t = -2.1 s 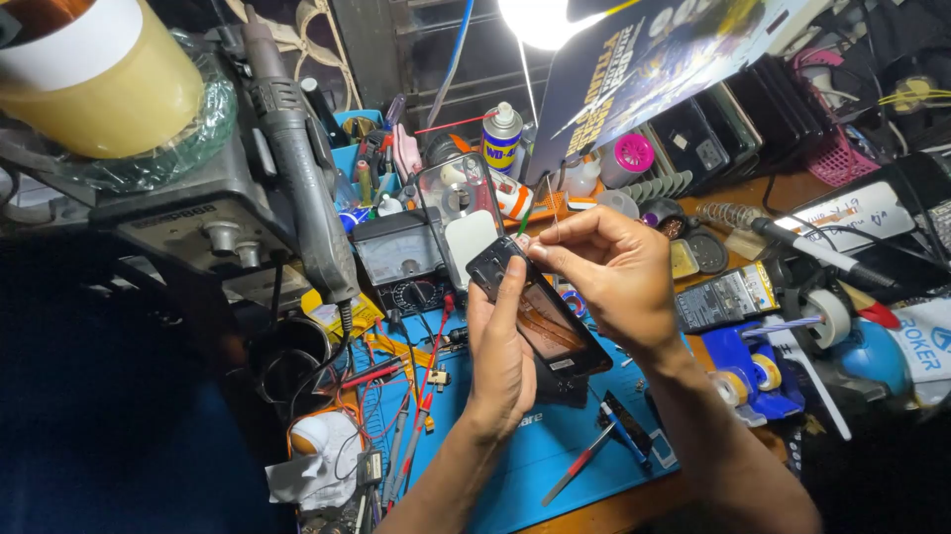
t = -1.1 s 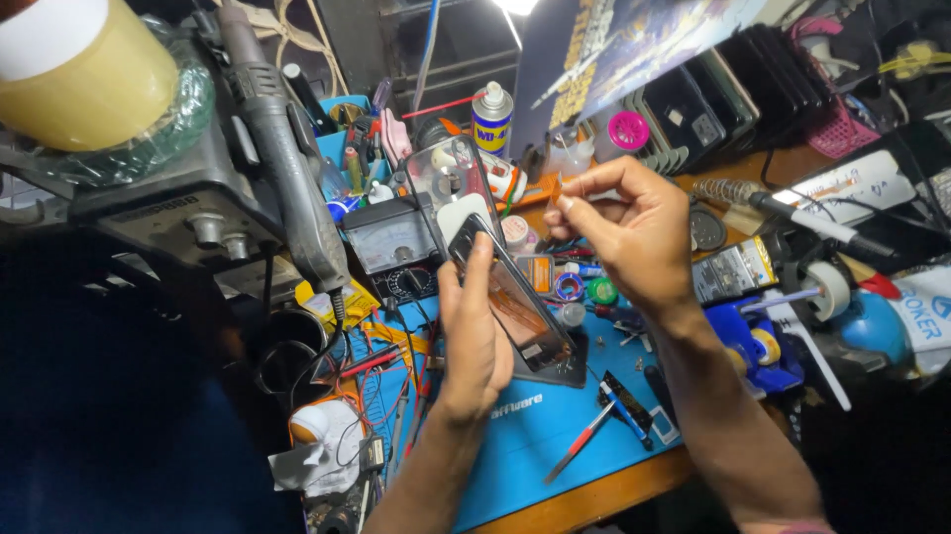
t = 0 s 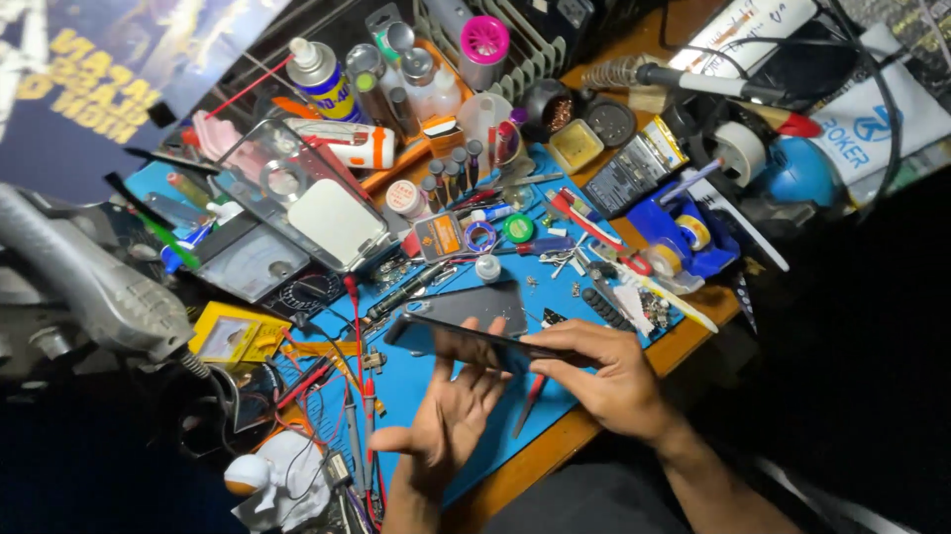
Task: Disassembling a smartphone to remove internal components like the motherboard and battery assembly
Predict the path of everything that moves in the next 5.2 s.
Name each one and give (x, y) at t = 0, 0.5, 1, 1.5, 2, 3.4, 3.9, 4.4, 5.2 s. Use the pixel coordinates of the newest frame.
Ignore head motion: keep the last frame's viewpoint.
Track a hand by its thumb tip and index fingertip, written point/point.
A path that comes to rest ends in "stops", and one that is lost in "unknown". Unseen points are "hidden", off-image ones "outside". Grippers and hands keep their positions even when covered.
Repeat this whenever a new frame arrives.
black smartphone with back cover removed: (483, 346) (446, 364) (436, 362) (451, 345) (466, 351) (479, 359) (451, 350) (447, 347) (466, 351)
small SIM card tray: hidden hidden hidden hidden hidden hidden (518, 390) (517, 364) (475, 355)
left hand: (376, 448)/(471, 321) (472, 350)/(446, 340) (467, 349)/(444, 340) (433, 340)/(439, 312) (444, 347)/(449, 322) (482, 359)/(465, 337) (466, 350)/(448, 333) (447, 343)/(437, 328) (465, 358)/(453, 330)
right hand: (531, 365)/(525, 339) (511, 409)/(508, 361) (487, 399)/(476, 366) (515, 386)/(505, 356) (528, 385)/(515, 360) (533, 395)/(514, 368) (523, 392)/(511, 373) (530, 366)/(529, 350) (714, 255)/(714, 259)

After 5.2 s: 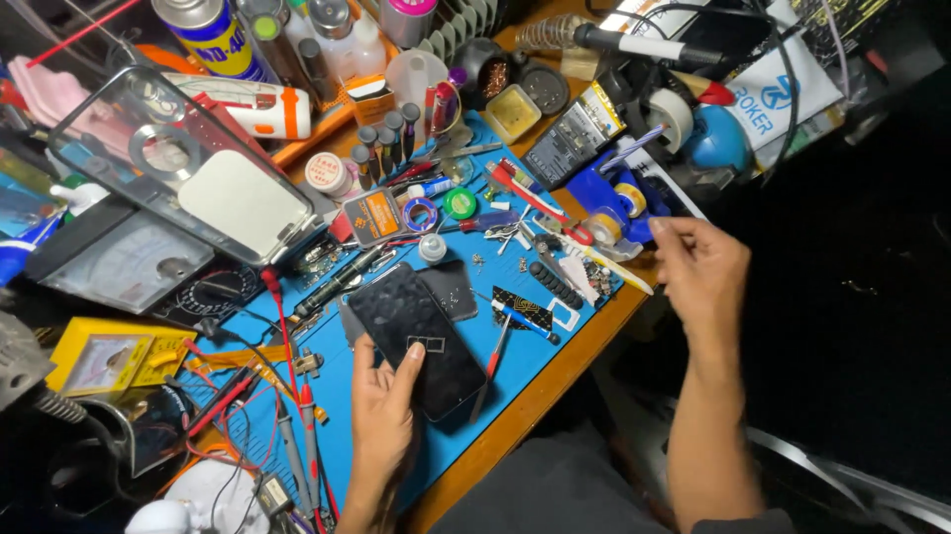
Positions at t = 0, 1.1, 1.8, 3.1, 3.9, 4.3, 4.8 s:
black smartphone with back cover removed: (416, 341) (425, 341) (428, 343) (445, 347) (442, 352) stops
small SIM card tray: (426, 344) (433, 347) (438, 348) (448, 351) (441, 355) (447, 356) (452, 362)
left hand: (417, 350)/(399, 320) (425, 350)/(407, 319) (428, 352)/(410, 322) (444, 370)/(428, 327) (443, 365)/(427, 329) (444, 363)/(427, 330) (450, 370)/(430, 329)
right hand: (654, 222)/(653, 226) (671, 233)/(669, 243) (666, 235)/(667, 241) (533, 350)/(444, 353) (509, 406)/(439, 356) (494, 444)/(463, 351) (493, 402)/(453, 319)

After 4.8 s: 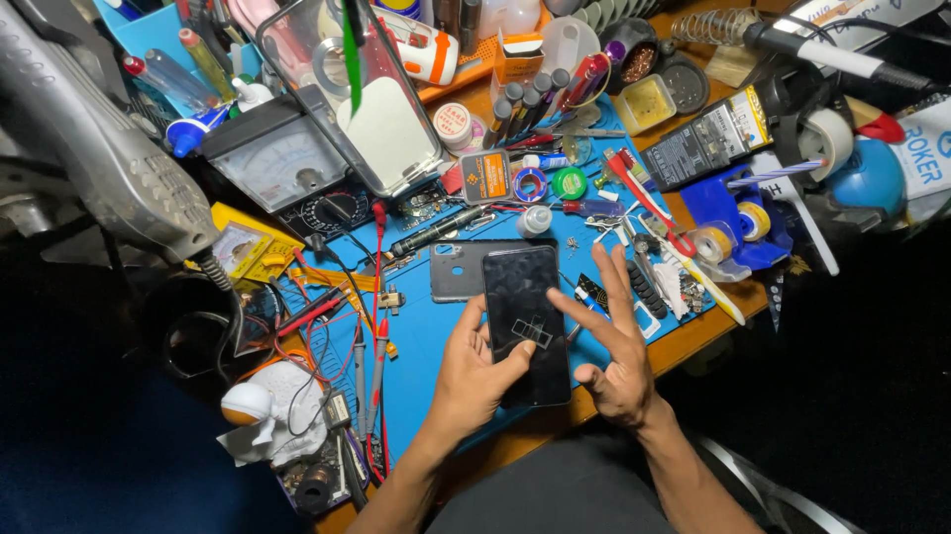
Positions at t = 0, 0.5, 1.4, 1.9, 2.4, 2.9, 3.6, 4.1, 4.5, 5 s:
black smartphone with back cover removed: (528, 326) (550, 370) (514, 337) (495, 325) (507, 320) (516, 344) (520, 350) (521, 348) (526, 351) (528, 353)
small SIM card tray: (532, 334) (553, 370) hidden hidden hidden hidden hidden hidden hidden hidden
left hand: (529, 340)/(517, 297) (488, 314)/(554, 327) (416, 294)/(564, 306) (442, 294)/(517, 275) (489, 312)/(488, 267) (505, 329)/(485, 279) (518, 339)/(497, 285) (517, 340)/(499, 284) (522, 342)/(505, 287) (524, 341)/(509, 287)
right hand: (580, 380)/(550, 291) (580, 357)/(565, 344) (542, 364)/(543, 339) (562, 355)/(562, 334) (540, 404)/(541, 356) (546, 428)/(544, 380) (772, 244)/(765, 249) (787, 253)/(784, 261) (785, 270)/(780, 278) (776, 267)/(775, 274)

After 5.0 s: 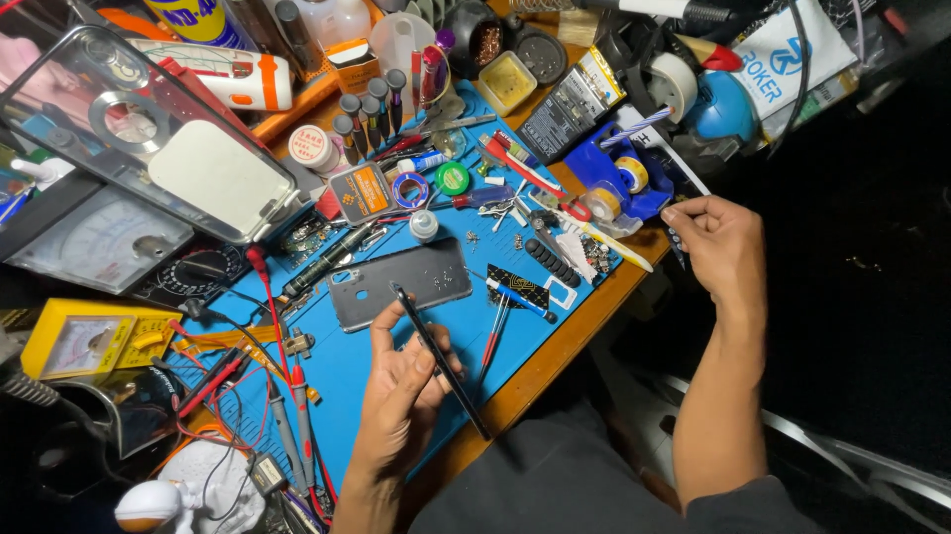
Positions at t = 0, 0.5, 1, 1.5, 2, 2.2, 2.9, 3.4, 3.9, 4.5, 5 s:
black smartphone with back cover removed: (443, 362) (444, 362) (439, 352) (438, 352) (434, 351) (434, 351) (432, 350) (431, 350) (432, 351) (426, 354) (423, 356)
left hand: (431, 353)/(412, 300) (430, 348)/(409, 303) (424, 338)/(408, 305) (425, 336)/(405, 300) (423, 335)/(401, 300) (425, 336)/(402, 300) (425, 335)/(395, 300) (425, 337)/(395, 301) (430, 342)/(402, 301) (435, 347)/(400, 301) (439, 348)/(398, 299)
right hand: (665, 212)/(666, 218) (679, 272)/(648, 235) (454, 334)/(438, 313) (454, 324)/(443, 306) (453, 323)/(443, 306) (451, 324)/(441, 306) (450, 321)/(443, 307) (447, 322)/(440, 307) (447, 325)/(441, 308) (442, 328)/(436, 314) (439, 325)/(434, 308)

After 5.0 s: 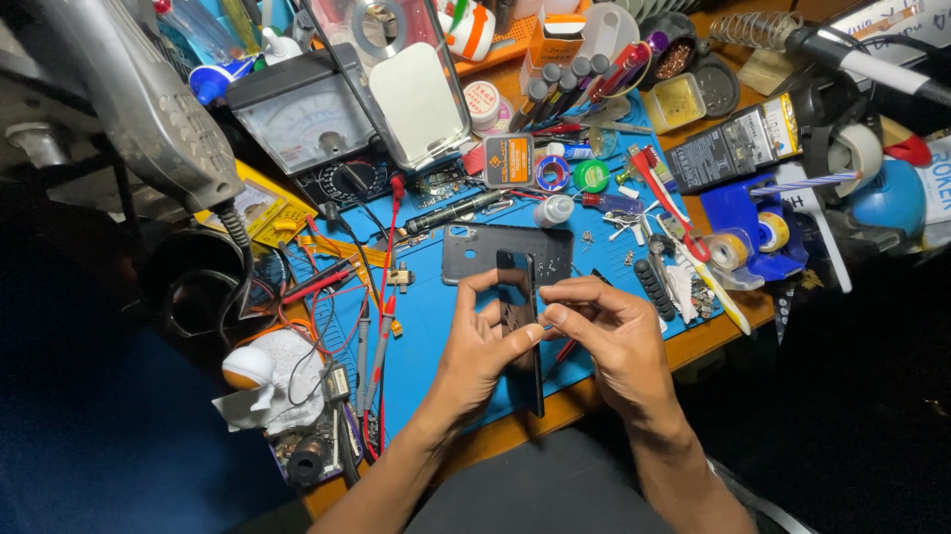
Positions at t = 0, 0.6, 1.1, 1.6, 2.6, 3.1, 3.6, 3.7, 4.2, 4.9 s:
left hand: (543, 328)/(509, 271) (542, 333)/(509, 275) (542, 333)/(509, 278) (544, 334)/(510, 278) (544, 331)/(507, 271) (546, 333)/(500, 270) (530, 317)/(510, 275) (524, 310)/(507, 272) (522, 311)/(524, 283) (513, 312)/(565, 372)
right hand: (551, 307)/(547, 291) (546, 298)/(548, 292) (548, 298)/(548, 290) (546, 295)/(549, 289) (545, 296)/(547, 290) (545, 294)/(546, 291) (551, 283)/(551, 280) (543, 297)/(549, 283) (573, 365)/(555, 262) (562, 379)/(533, 260)

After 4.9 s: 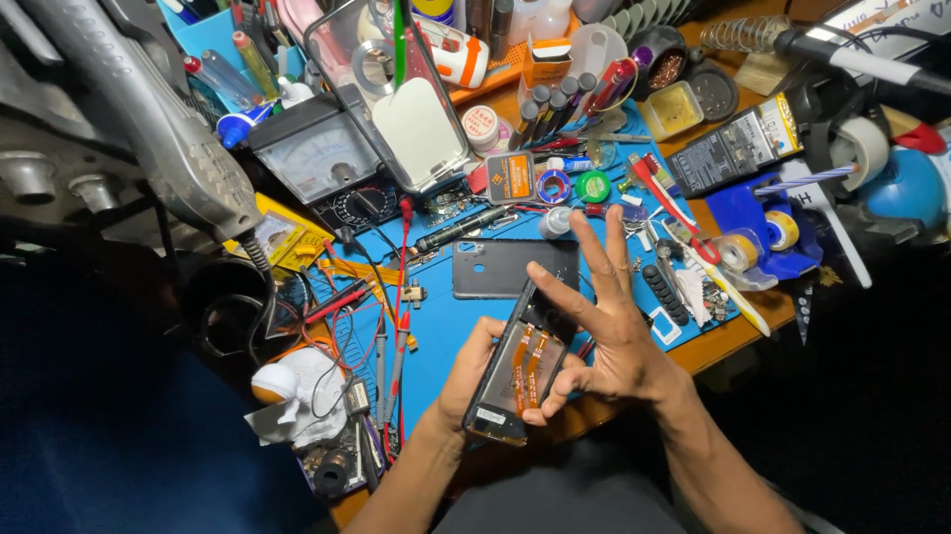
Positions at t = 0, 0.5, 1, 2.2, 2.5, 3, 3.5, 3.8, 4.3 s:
black smartphone with back cover removed: (523, 356) (523, 364) (521, 365) (510, 340) (514, 346) (540, 351) (521, 312) (507, 308) (502, 310)
left hand: (521, 323)/(573, 380) (527, 328)/(572, 376) (521, 320)/(579, 360) (497, 309)/(559, 303) (483, 311)/(514, 299) (556, 335)/(523, 305) (540, 309)/(489, 282) (542, 309)/(466, 273) (543, 317)/(459, 278)
right hand: (565, 385)/(532, 272) (531, 435)/(501, 318) (537, 427)/(507, 320) (494, 492)/(490, 427) (526, 465)/(556, 430) (581, 428)/(594, 403) (590, 374)/(577, 350) (577, 367)/(563, 342) (570, 375)/(555, 346)

